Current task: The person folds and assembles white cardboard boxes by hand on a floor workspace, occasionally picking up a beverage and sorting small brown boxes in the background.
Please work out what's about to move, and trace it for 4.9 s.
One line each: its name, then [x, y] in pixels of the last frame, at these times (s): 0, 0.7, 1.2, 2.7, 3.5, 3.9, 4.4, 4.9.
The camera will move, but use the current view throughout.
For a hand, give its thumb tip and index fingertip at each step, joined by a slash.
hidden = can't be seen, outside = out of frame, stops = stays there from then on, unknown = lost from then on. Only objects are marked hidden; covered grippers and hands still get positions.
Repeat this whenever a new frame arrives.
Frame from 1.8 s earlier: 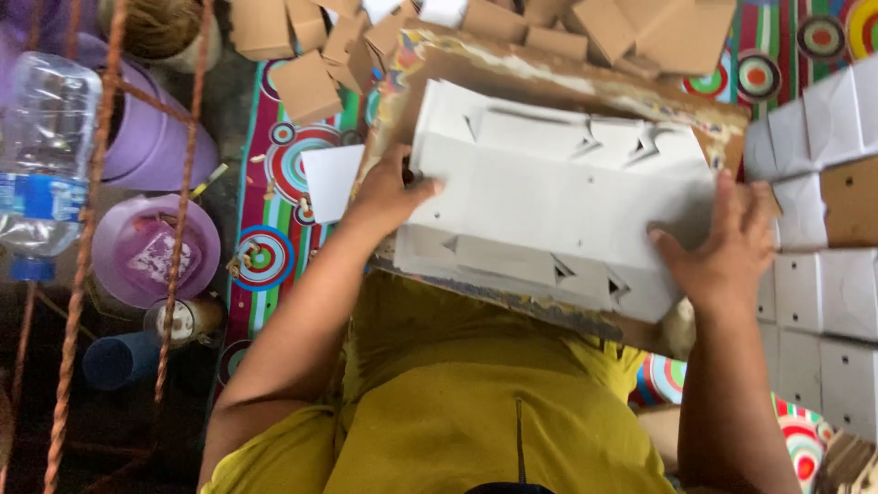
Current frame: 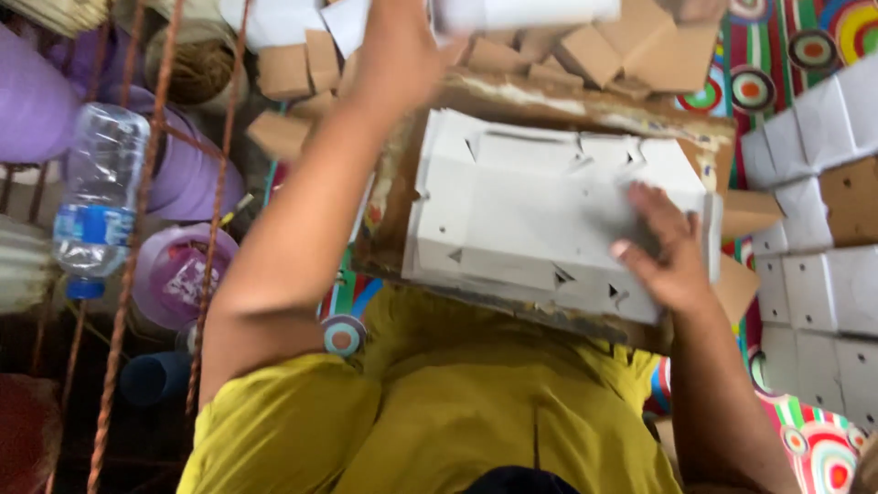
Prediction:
white cardboard box: hidden [595, 280] [654, 253] [559, 239] [557, 283] [596, 304] [602, 311] [563, 282]
small brown cardboard box: [279, 134] [279, 134] [246, 236] [299, 212] stops
right hand: [616, 254]/[629, 197] [634, 310]/[676, 233] [716, 302]/[708, 257] [601, 298]/[656, 211] [614, 310]/[692, 289] [634, 322]/[671, 248] [599, 342]/[683, 297] [656, 322]/[633, 280]

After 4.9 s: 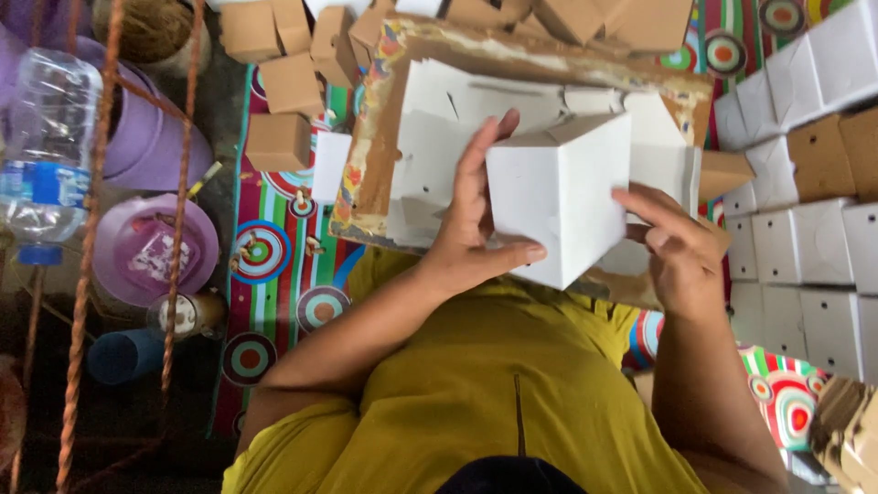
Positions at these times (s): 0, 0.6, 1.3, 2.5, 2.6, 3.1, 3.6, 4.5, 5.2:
white cardboard box: [560, 196] [559, 192] [572, 230] [574, 228] [580, 225] [582, 224] [596, 210] [607, 180] [582, 186]
left hand: [539, 247]/[484, 124] [567, 260]/[537, 181] [474, 170]/[471, 159] [499, 193]/[508, 186] [497, 192]/[505, 179] [516, 207]/[519, 201] [537, 223]/[533, 218] [534, 160]/[539, 110] [539, 159]/[544, 156]
right hand: [648, 234]/[625, 198] [554, 258]/[644, 150] [688, 219]/[687, 189] [615, 214]/[606, 215] [639, 211]/[631, 213] [644, 214]/[689, 176] [577, 224]/[571, 211] [628, 199]/[612, 171] [677, 160]/[692, 160]

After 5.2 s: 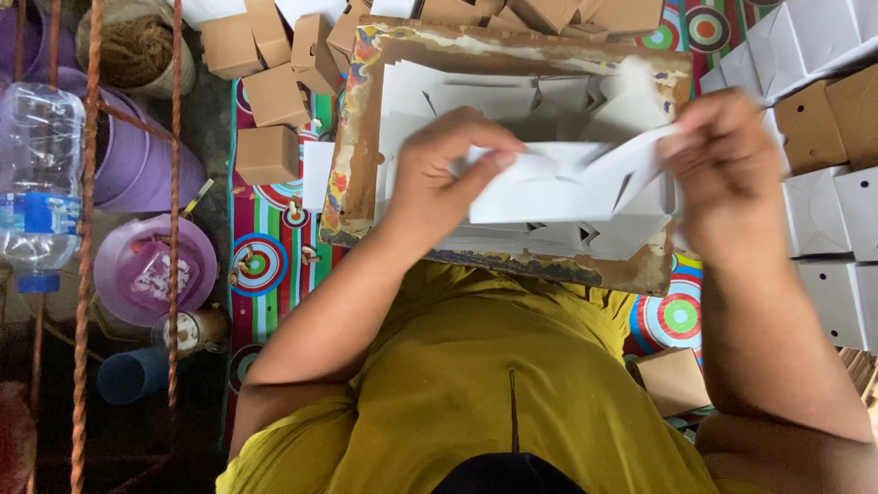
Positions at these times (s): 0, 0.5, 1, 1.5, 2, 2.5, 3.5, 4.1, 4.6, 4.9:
white cardboard box: [569, 176] [544, 161] [558, 156] [509, 167] [565, 104] stops
white cardboard box: [317, 176] [317, 176] [317, 176] [317, 176] [317, 176] [320, 163] [405, 134] [536, 131] [526, 144] [551, 147]
left hand: [514, 154]/[518, 151] [454, 100]/[450, 103] [413, 198]/[409, 201] [439, 225]/[439, 173] [330, 208]/[313, 174] [347, 173]/[302, 158] [383, 169]/[352, 120] [536, 214]/[426, 99] [525, 230]/[452, 97] [468, 216]/[466, 98]
right hand: [658, 143]/[672, 143] [611, 194]/[616, 144] [566, 238]/[564, 221] [545, 204]/[541, 145] [538, 221]/[543, 151] [537, 221]/[545, 153] [574, 204]/[578, 129] [531, 223]/[600, 129] [544, 237]/[598, 148] [620, 210]/[688, 103]

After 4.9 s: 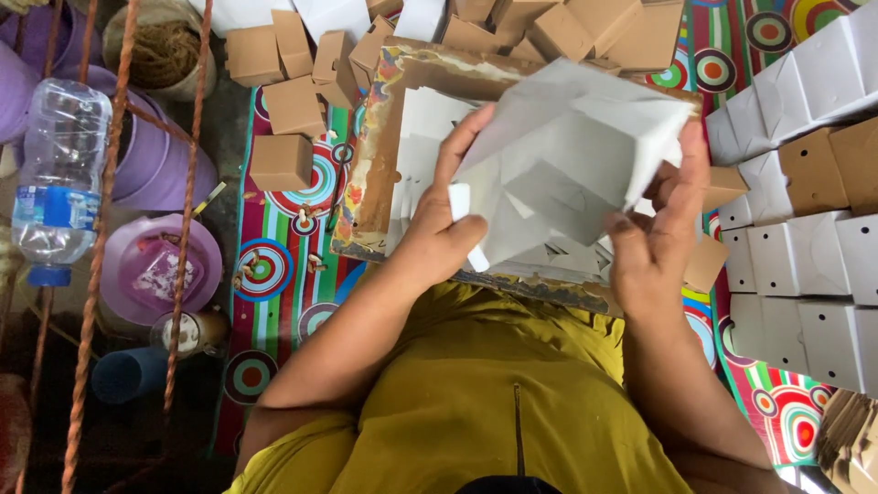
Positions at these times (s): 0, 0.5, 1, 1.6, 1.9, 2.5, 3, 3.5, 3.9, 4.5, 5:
white cardboard box: [569, 162] [532, 181] [512, 199] [507, 253] [530, 232] [538, 244] [524, 232] [541, 216] [525, 176] [556, 188] [527, 260]
left hand: [479, 226]/[486, 113] [421, 147]/[451, 119] [498, 174]/[474, 126] [497, 214]/[517, 160] [524, 202]/[539, 152] [537, 227]/[545, 164] [482, 176]/[508, 159] [454, 116]/[467, 124] [433, 100]/[434, 94] [449, 141]/[406, 60] [503, 159]/[501, 130]
right hand: [624, 229]/[694, 132] [656, 222]/[669, 145] [622, 252]/[637, 160] [649, 243]/[637, 162] [643, 239]/[663, 151] [596, 216]/[612, 149] [608, 186]/[600, 153] [723, 130]/[713, 137] [714, 144]/[711, 115] [585, 189]/[623, 98] [536, 220]/[545, 155]

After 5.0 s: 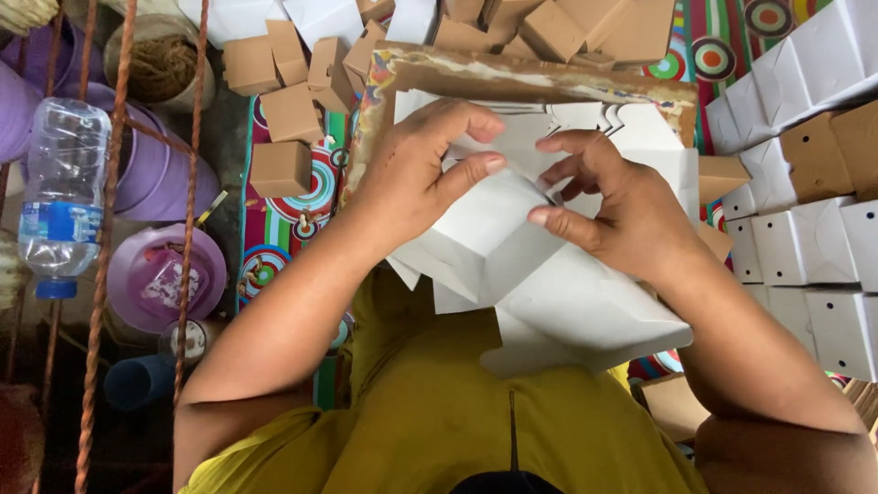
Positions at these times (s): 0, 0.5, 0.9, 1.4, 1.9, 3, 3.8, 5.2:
white cardboard box: [528, 261] [521, 260] [565, 280] [549, 267] [524, 197] [531, 194] [536, 169] [536, 169]
left hand: [499, 160]/[496, 131] [491, 147]/[467, 149] [478, 198]/[485, 171] [436, 163]/[438, 162] [370, 138]/[376, 124] [484, 265]/[512, 157] [499, 241]/[502, 170] unknown
right hand: [537, 219]/[543, 153] [539, 200]/[532, 197] [635, 155]/[639, 172] [617, 172]/[628, 205] [740, 132]/[691, 129] [540, 241]/[543, 162] [547, 230]/[549, 163] [541, 223]/[548, 150]

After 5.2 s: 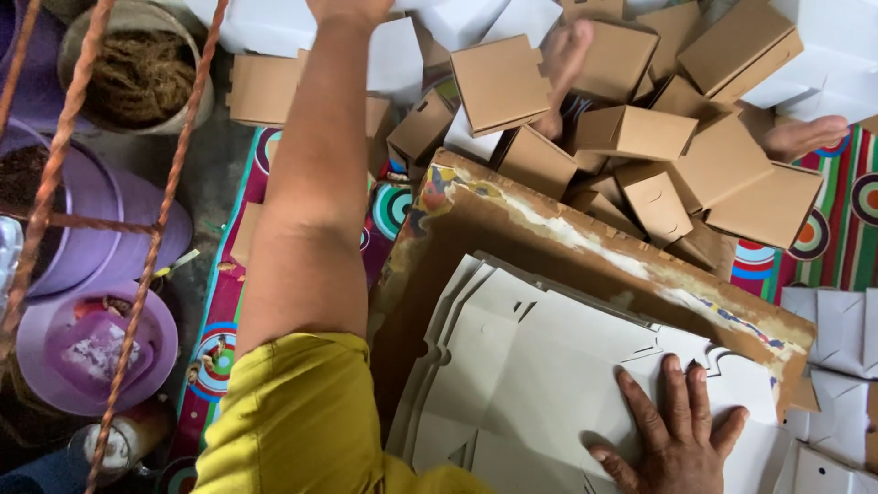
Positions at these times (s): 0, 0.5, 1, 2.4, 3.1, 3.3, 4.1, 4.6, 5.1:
white cardboard box: [432, 14] [453, 14] [590, 422] outside outside outside outside outside outside
right hand: [590, 452]/[626, 376] [586, 451]/[617, 378] [649, 478]/[666, 401] outside outside outside outside outside outside

